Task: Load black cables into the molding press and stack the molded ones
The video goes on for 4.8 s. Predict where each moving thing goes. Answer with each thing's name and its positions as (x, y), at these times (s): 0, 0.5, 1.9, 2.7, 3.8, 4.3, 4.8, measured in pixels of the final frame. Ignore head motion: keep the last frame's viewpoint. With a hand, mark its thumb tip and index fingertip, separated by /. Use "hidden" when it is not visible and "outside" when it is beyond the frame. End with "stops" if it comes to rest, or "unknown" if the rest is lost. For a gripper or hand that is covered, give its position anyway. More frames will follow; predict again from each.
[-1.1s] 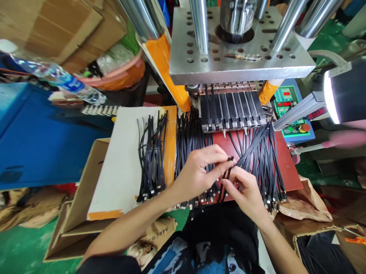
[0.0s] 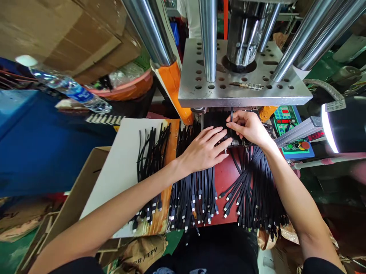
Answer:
pair of flat black cables: hidden hidden (257, 183) (239, 205) (235, 201) (239, 131) (241, 126)
left hand: (225, 152)/(232, 140) (234, 150)/(231, 130) (217, 191)/(210, 200) (232, 242)/(228, 253) (246, 190)/(240, 200) (223, 114)/(224, 115) (235, 149)/(241, 140)
right hand: (223, 123)/(226, 123) (241, 133)/(231, 126) (255, 192)/(256, 199) (229, 219)/(228, 224) (226, 208)/(227, 219) (238, 133)/(249, 140) (236, 118)/(242, 124)

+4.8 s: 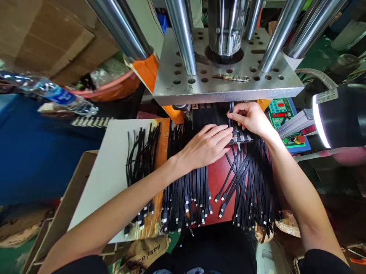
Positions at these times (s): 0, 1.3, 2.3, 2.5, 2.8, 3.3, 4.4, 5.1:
pair of flat black cables: hidden hidden (236, 211) (238, 220) (232, 215) (233, 214) (255, 138) (251, 122)
left hand: (227, 147)/(233, 137) (229, 117)/(234, 108) (235, 201)/(231, 214) (237, 227)/(224, 244) (226, 248)/(209, 260) (245, 205)/(244, 208) (233, 110)/(231, 114) (248, 152)/(251, 134)
right hand: (226, 115)/(233, 120) (241, 109)/(233, 103) (241, 209)/(246, 225) (230, 232)/(236, 239) (228, 213)/(224, 222) (227, 214)/(223, 222) (250, 141)/(260, 150) (242, 114)/(242, 113)

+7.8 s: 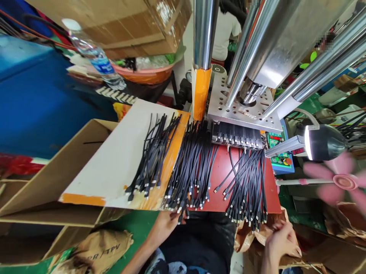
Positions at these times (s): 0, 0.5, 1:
left hand: (188, 208)/(184, 216) (184, 227)/(189, 225) (188, 220)/(192, 227)

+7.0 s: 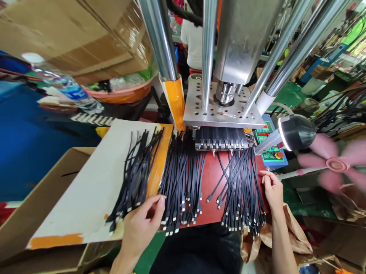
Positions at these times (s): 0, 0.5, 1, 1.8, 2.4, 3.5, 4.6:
bunch of molded black cables: hidden (219, 134) (219, 132) (221, 216) (224, 259) (142, 167) (142, 167)
left hand: (163, 200)/(164, 199) (160, 203)/(163, 203) (160, 208)/(164, 209) (230, 240)/(239, 249) outside (167, 224)/(174, 214) unknown
right hand: (266, 175)/(260, 173) (229, 128)/(228, 123) (226, 122)/(226, 121) (237, 193)/(236, 197) outside/(234, 253) (205, 209)/(204, 211) (228, 193)/(231, 197)

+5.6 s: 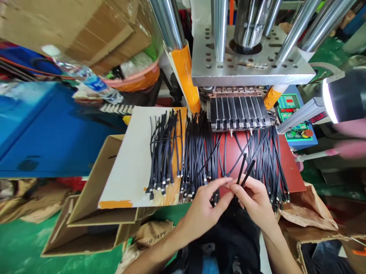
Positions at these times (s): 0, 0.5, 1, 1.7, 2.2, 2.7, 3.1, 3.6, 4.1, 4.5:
pair of flat black cables: (239, 181) (236, 180) (232, 177) (215, 110) (215, 109) (217, 113) (217, 111) (218, 108) stops
pair of flat black cables: hidden hidden hidden hidden hidden hidden hidden hidden (257, 160) (248, 170)
left hand: (233, 192)/(236, 185) (239, 170)/(242, 177) (239, 168)/(237, 178) (214, 103)/(214, 96) (217, 133)/(224, 121) (226, 140)/(225, 121) (223, 112)/(221, 99) (212, 126)/(210, 125) (223, 168)/(221, 168) (247, 172)/(248, 183)
right hand: (230, 184)/(228, 190) (240, 184)/(230, 176) (227, 179)/(233, 194) (217, 107)/(224, 115) (213, 100)/(218, 105) (232, 113)/(220, 107) (227, 102)/(220, 93) (243, 123)/(240, 114) (255, 162)/(255, 169) (253, 179)/(256, 191)

